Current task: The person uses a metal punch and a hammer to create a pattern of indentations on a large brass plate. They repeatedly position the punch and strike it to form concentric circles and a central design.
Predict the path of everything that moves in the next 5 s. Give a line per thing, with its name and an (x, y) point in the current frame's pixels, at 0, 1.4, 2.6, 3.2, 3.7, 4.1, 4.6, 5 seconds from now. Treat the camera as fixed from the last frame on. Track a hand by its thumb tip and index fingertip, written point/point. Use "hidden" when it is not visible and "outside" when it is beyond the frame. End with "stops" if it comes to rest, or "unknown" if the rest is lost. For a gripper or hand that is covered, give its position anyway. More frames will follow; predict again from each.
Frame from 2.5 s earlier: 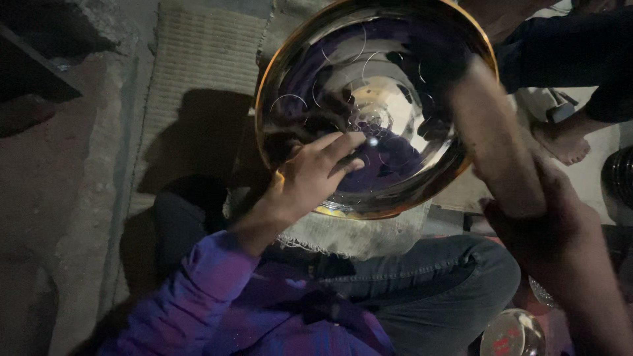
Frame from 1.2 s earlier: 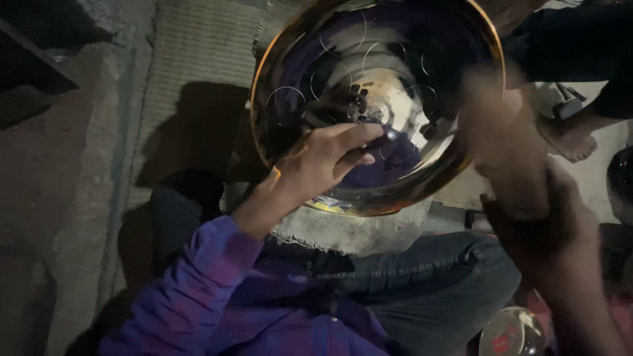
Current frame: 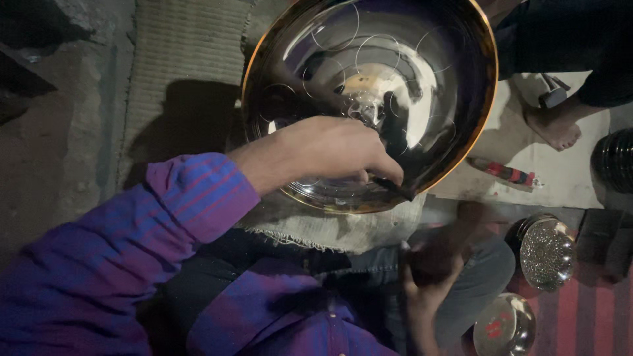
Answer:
dark metal punch: (392, 187) (241, 226) (288, 246) hidden hidden hidden hidden hidden
wooden mallet stick: (451, 242) (351, 299) stops
brass plate with dense engraved pattern: hidden hidden (590, 315) (386, 124) (373, 134) (353, 141) (336, 154) (348, 146)
left hand: (369, 176)/(400, 183) (264, 244)/(263, 230) (332, 237)/(333, 212) (303, 212)/(294, 192) (284, 207)/(292, 197) (264, 210)/(264, 199) (249, 233)/(252, 195) (258, 225)/(265, 204)

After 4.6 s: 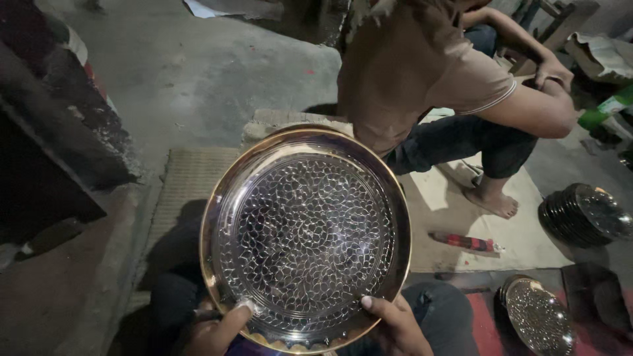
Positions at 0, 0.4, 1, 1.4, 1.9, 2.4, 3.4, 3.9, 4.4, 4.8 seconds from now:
dark metal punch: hidden hidden hidden hidden hidden (343, 270) (348, 280) (335, 261) (320, 240) (306, 220)
wooden mallet stick: outside outside outside outside outside outside outside outside outside (408, 349)
brass plate with dense engraved pattern: (306, 240) (315, 235) (302, 235) (241, 258) outside outside outside hidden hidden hidden
left hand: (242, 309)/(245, 280) (250, 306)/(256, 291) (253, 338)/(258, 310) outside/(187, 328) outside outside outside outside (267, 271)/(265, 253) (312, 237)/(306, 213)
right hand: (369, 301)/(361, 280) (374, 298)/(368, 272) (372, 270)/(363, 257) (370, 250)/(345, 231) (347, 258)/(332, 240) (349, 262)/(338, 238) (359, 283)/(347, 261) (364, 312)/(356, 287) outside outside

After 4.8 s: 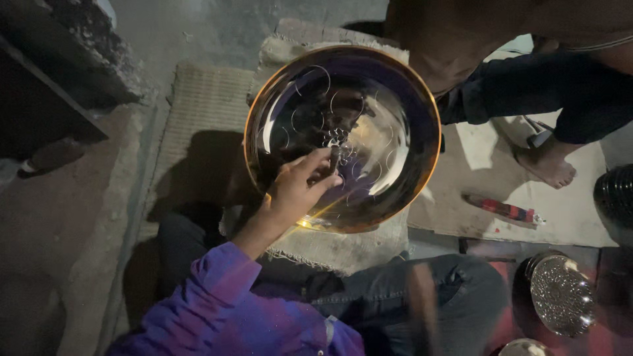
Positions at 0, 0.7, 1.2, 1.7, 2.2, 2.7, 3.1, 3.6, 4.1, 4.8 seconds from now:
dark metal punch: (334, 160) (336, 164) (333, 168) (317, 182) (320, 176) (316, 183) (340, 171) (365, 183) (375, 202) (380, 173)
wooden mallet stick: (424, 307) (392, 169) (420, 118) (356, 165) (371, 163) (360, 155) (381, 160) (398, 194) (413, 225) (401, 226)
left hand: (339, 180)/(335, 151) (344, 182)/(344, 154) (340, 184)/(332, 159) (332, 186)/(323, 173) (337, 187)/(320, 168) (334, 185)/(318, 165) (347, 188)/(346, 157) (352, 192)/(379, 174) (350, 195)/(384, 199) (360, 190)/(394, 166)
right hand: outside/(409, 330) (459, 207)/(469, 170) (455, 199)/(466, 132) (454, 197)/(437, 146) (475, 197)/(456, 145) (460, 193)/(439, 145) (474, 204)/(468, 155) (445, 243)/(474, 211) (428, 284)/(462, 259) (394, 309)/(429, 289)

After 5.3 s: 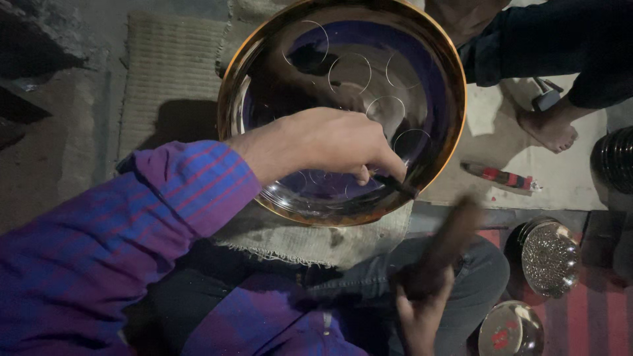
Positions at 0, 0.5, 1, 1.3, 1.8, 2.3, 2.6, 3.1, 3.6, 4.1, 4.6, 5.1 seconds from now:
dark metal punch: (395, 185) (398, 180) (386, 163) (376, 152) (366, 146) (353, 139) (338, 149) (357, 143) (361, 139) (343, 138) (288, 132) (312, 138)
wooden mallet stick: (443, 247) (475, 246) (477, 208) (465, 182) (474, 155) (447, 131) (418, 152) (431, 147) (464, 127) (437, 130) (456, 161) (459, 151)
left hand: (364, 183)/(414, 183) (362, 176)/(411, 176) (363, 164)/(400, 152) (363, 166)/(388, 141) (355, 166)/(373, 135) (351, 164)/(353, 133) (349, 164)/(345, 139) (356, 167)/(367, 134) (354, 165)/(360, 134) (348, 163)/(340, 131) (314, 163)/(301, 132) (336, 148)/(317, 129)
right hand: (396, 284)/(443, 259) (415, 262)/(453, 243) (438, 250)/(474, 217) (459, 236)/(490, 197) (457, 207)/(496, 158) (481, 192)/(493, 144) (482, 198)/(498, 168) (481, 200)/(490, 156) (477, 192)/(501, 132) (482, 186)/(484, 130) (467, 222)/(494, 172) (472, 208)/(501, 159)

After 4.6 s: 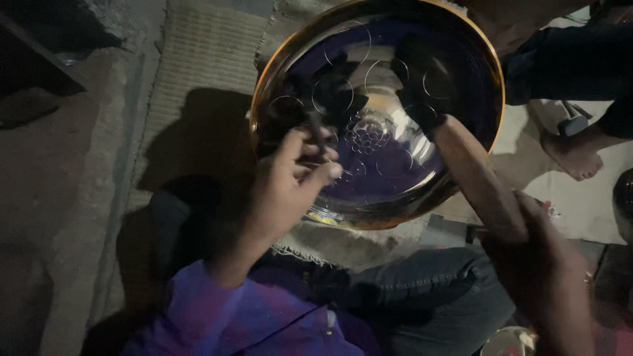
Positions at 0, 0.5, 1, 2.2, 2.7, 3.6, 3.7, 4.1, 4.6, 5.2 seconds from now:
dark metal punch: (316, 133) (339, 140) (296, 139) (397, 139) (371, 140) (359, 130) (358, 131) (381, 139) (398, 155) (411, 174)
wooden mallet stick: (480, 178) (484, 169) (510, 123) (495, 143) (488, 157) (456, 151) (551, 125) (480, 145) (474, 178) (482, 221)
left hand: (339, 165)/(328, 133) (361, 153)/(345, 132) (323, 164)/(303, 134) (380, 156)/(402, 127) (378, 154)/(378, 127) (368, 153)/(366, 116) (368, 152)/(361, 115) (378, 160)/(388, 130) (378, 167)/(414, 140) (384, 178)/(423, 165)
right hand: (485, 241)/(518, 194) (491, 228)/(527, 181) (464, 193)/(496, 168) (489, 210)/(529, 162) (517, 215)/(545, 164) (477, 213)/(504, 161) (493, 205)/(527, 146) (515, 190)/(524, 142) (484, 227)/(512, 188) (439, 286)/(480, 249)

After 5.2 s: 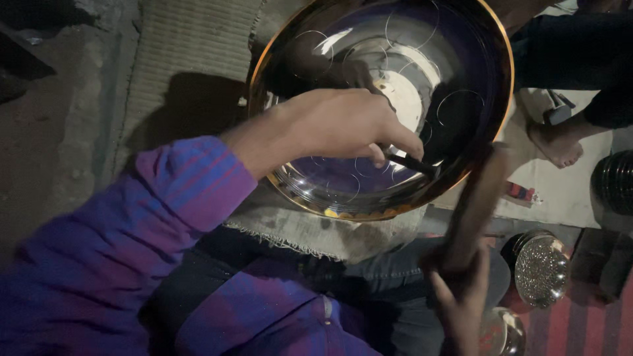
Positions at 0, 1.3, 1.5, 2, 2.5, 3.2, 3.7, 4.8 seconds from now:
dark metal punch: (410, 163) (409, 157) (398, 139) (382, 125) (343, 128) (355, 123) (364, 119) (393, 151)
wooden mallet stick: (475, 210) (529, 215) (551, 188) (482, 151) (453, 124) (411, 127) (477, 108) (448, 201)
left hand: (383, 167)/(424, 154) (381, 161)/(420, 145) (376, 152)/(404, 129) (359, 138)/(362, 94) (355, 141)/(347, 114) (343, 130)/(331, 114) (364, 137)/(363, 110) (366, 142)/(406, 140)
right hand: (432, 273)/(472, 237) (436, 240)/(485, 217) (466, 232)/(501, 209) (505, 192)/(521, 146) (511, 188)/(517, 142) (512, 163)/(516, 122) (516, 182)/(525, 138) (466, 237)/(478, 215)

